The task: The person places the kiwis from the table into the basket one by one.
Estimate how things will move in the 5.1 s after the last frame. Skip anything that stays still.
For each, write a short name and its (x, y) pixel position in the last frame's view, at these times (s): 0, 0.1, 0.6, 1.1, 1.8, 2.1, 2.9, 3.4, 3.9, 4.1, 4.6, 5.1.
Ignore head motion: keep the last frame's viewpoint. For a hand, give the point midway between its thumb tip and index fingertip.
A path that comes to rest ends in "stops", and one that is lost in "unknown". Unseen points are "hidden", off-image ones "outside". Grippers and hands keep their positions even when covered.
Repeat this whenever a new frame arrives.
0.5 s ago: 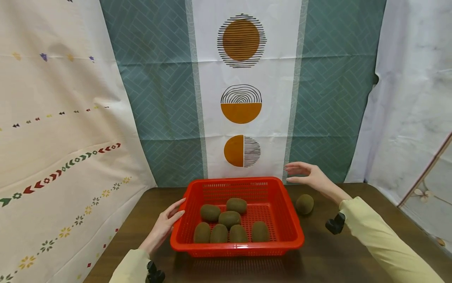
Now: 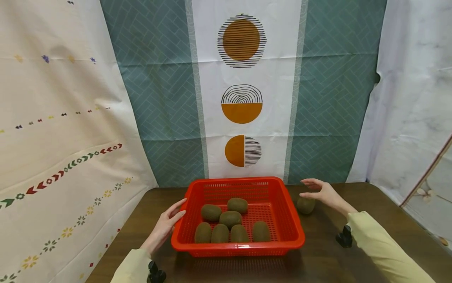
brown kiwi: (306, 205) (306, 205) (307, 204) (307, 203) (302, 187) (295, 178) (252, 182) (244, 198) (247, 210) (248, 212) stops
right hand: (301, 188) (303, 190) (305, 199) (303, 201) (303, 185) (295, 176) (251, 181) (242, 198) (245, 209) (246, 211) stops

